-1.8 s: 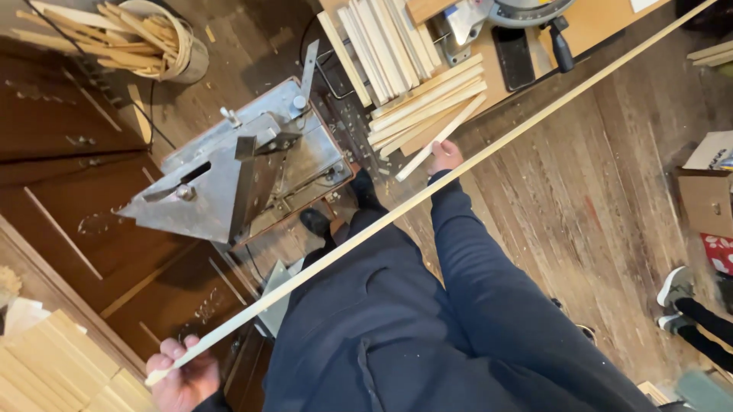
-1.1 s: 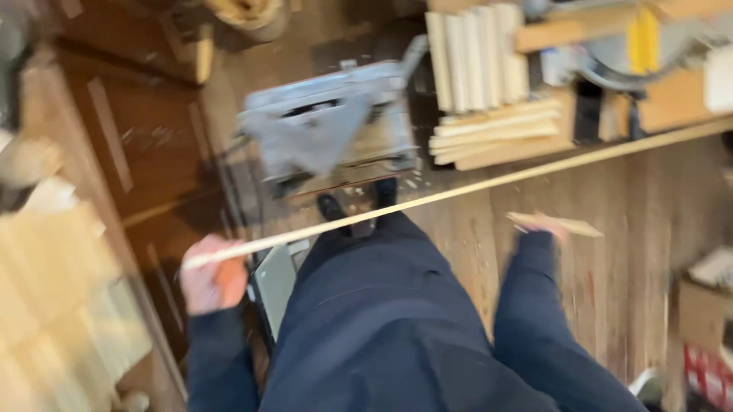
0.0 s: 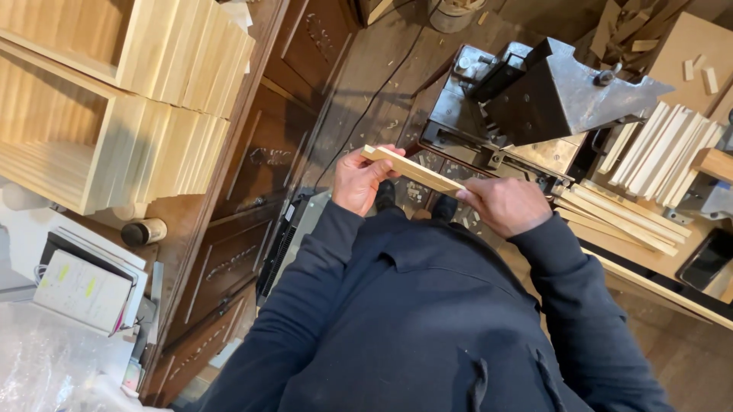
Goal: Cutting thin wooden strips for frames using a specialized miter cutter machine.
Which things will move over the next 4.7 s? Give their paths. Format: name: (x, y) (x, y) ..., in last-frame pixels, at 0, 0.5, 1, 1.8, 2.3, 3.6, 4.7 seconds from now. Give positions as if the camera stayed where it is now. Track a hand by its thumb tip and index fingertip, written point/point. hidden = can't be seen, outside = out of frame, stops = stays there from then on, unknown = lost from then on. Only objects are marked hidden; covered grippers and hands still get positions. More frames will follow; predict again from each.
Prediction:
long thin wooden strip: (596, 260) (607, 264) (582, 248) (597, 197) (620, 154) (519, 114) (529, 120)
short wooden strip: (421, 173) (421, 174) (425, 180) (436, 127) (438, 94) (386, 67) (399, 76)
left hand: (388, 162)/(391, 149) (386, 160)/(388, 149) (393, 150)/(386, 121) (421, 122)/(423, 121) (422, 88)/(425, 86) (426, 88)/(433, 86) (448, 94)/(450, 94)
right hand: (460, 194)/(469, 195) (456, 206)/(470, 191) (477, 210)/(492, 206) (619, 223)/(626, 223) (637, 174)/(642, 177) (457, 120)/(470, 90) (465, 116)/(467, 93)

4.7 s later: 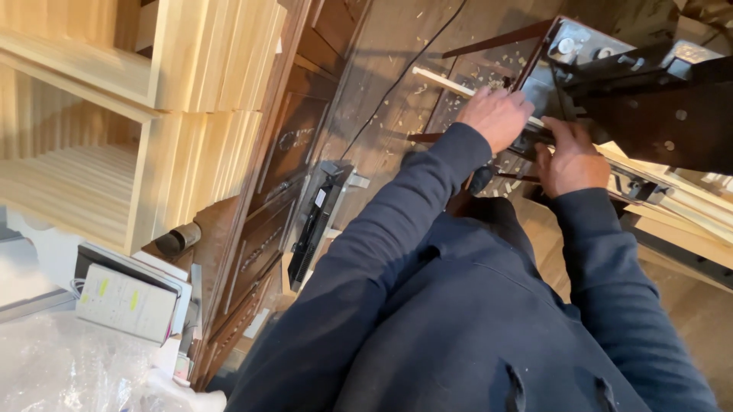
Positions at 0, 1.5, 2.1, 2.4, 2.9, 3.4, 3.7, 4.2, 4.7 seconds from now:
long thin wooden strip: (619, 159) (639, 162) outside outside outside outside outside outside outside
short wooden strip: (460, 88) (502, 93) (497, 76) (501, 87) (499, 84) (485, 78) stops
left hand: (518, 113)/(519, 112) (546, 138)/(548, 132) (563, 86)/(576, 75) (568, 94)/(575, 90) (547, 97)/(559, 99) (557, 103)/(559, 100) (563, 104)/(563, 102) (559, 108)/(560, 106) (556, 109)/(558, 108)
right hand: (539, 145)/(546, 118) (541, 154)/(577, 105) (559, 143)/(579, 117) (565, 140)/(582, 110) (561, 146)/(587, 111) (602, 173)/(618, 154) (649, 192)/(649, 190) (703, 181)/(690, 183) (693, 175)/(682, 166)

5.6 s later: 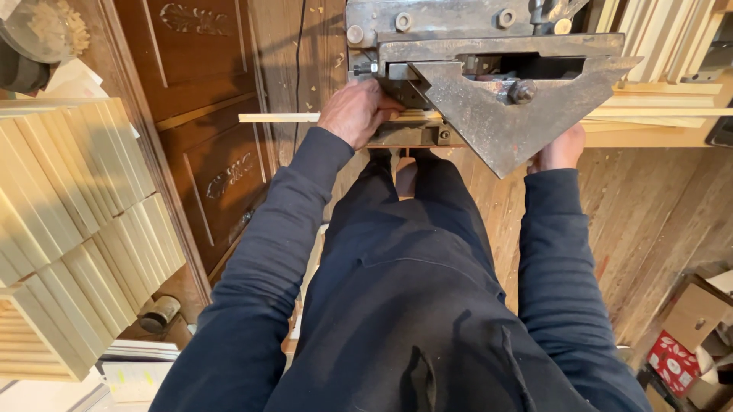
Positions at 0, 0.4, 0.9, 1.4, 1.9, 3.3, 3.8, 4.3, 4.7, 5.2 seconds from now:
long thin wooden strip: (607, 112) (603, 112) (599, 111) (594, 111) (593, 111) (612, 111) (597, 112) stops
right hand: (560, 107)/(551, 102) (556, 106)/(546, 103) (554, 107)/(543, 103) (556, 105)/(542, 105) (565, 99)/(539, 123) (540, 111)/(541, 97) (510, 115)/(520, 97) (503, 116)/(506, 103) (494, 126)/(497, 112) (496, 127)/(495, 109)

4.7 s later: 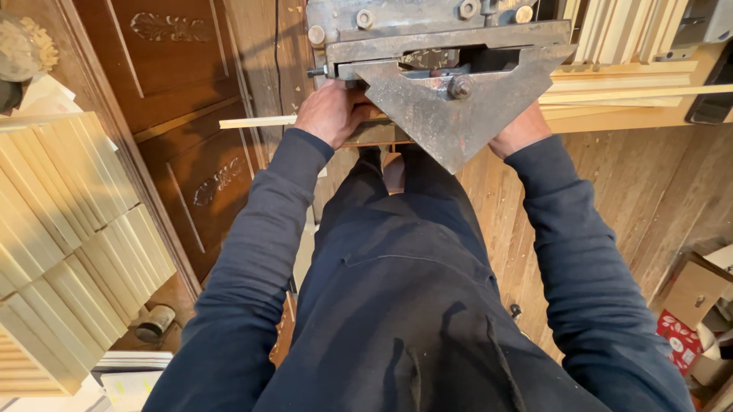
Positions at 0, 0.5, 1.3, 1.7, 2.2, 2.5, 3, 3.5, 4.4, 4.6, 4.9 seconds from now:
long thin wooden strip: (567, 98) (569, 98) (561, 96) (567, 98) (569, 98) (569, 98) (568, 98) (554, 98) (541, 98) (538, 102) (545, 95)
right hand: (473, 118)/(475, 103) (475, 118)/(474, 100) (458, 117)/(464, 97) (462, 119)/(466, 97) (461, 121)/(465, 101) (460, 122)/(464, 101) (454, 123)/(461, 95) (457, 112)/(468, 87) (464, 113)/(467, 92) (460, 116)/(461, 92) (462, 112)/(469, 92)

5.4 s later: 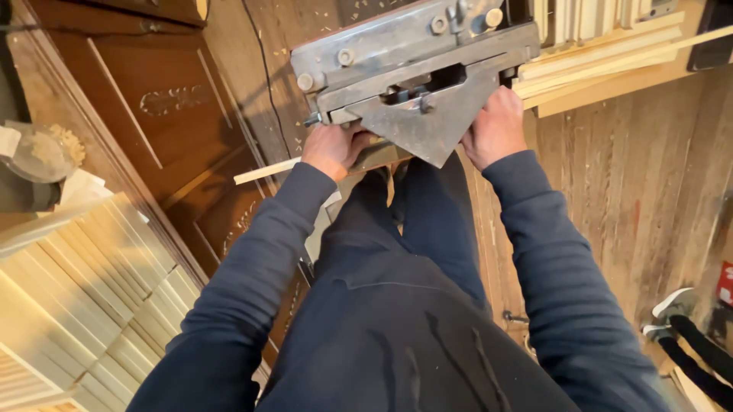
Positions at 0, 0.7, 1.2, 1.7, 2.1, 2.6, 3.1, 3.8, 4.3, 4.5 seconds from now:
long thin wooden strip: (550, 79) (533, 91) (531, 94) (530, 96) (531, 97) (536, 99) (547, 95) (547, 98) (535, 101) (530, 105)
right hand: (457, 127)/(457, 105) (456, 128)/(457, 104) (455, 127)/(459, 102) (457, 125)/(459, 106) (458, 128)/(459, 113) (461, 129)/(460, 116) (456, 132)/(466, 118) (458, 132)/(463, 120) (461, 133)/(458, 118) (464, 130)/(460, 115)

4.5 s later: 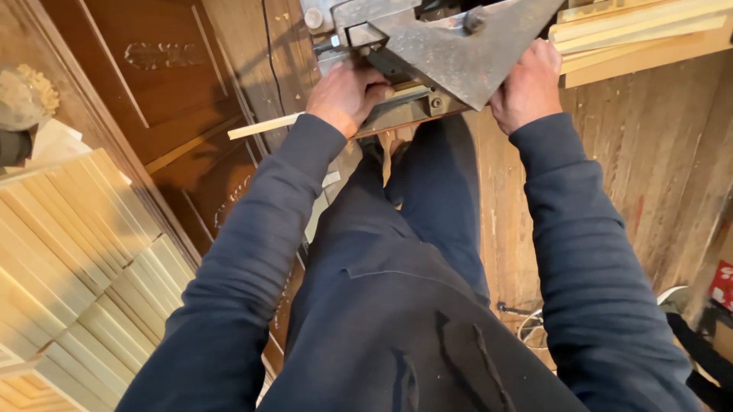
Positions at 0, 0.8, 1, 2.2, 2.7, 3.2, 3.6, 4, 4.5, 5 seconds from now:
long thin wooden strip: (573, 46) (561, 54) (555, 54) (637, 54) (664, 52) (691, 37) (608, 51) (599, 51) (605, 51) (597, 47)
left hand: (386, 88)/(384, 85) (382, 93)/(380, 90) (381, 93)/(379, 90) (383, 105)/(382, 100) (385, 105)/(385, 101) (385, 102)/(385, 97) (385, 101)/(386, 99) (387, 102)/(385, 99) stops
right hand: (489, 81)/(486, 62) (483, 84)/(480, 61) (482, 87)/(477, 59) (521, 75)/(520, 51) (539, 67)/(547, 55) (604, 49)/(607, 48) (518, 105)/(514, 117) (447, 114)/(435, 122) (452, 98)/(444, 126) (457, 136)/(447, 140)

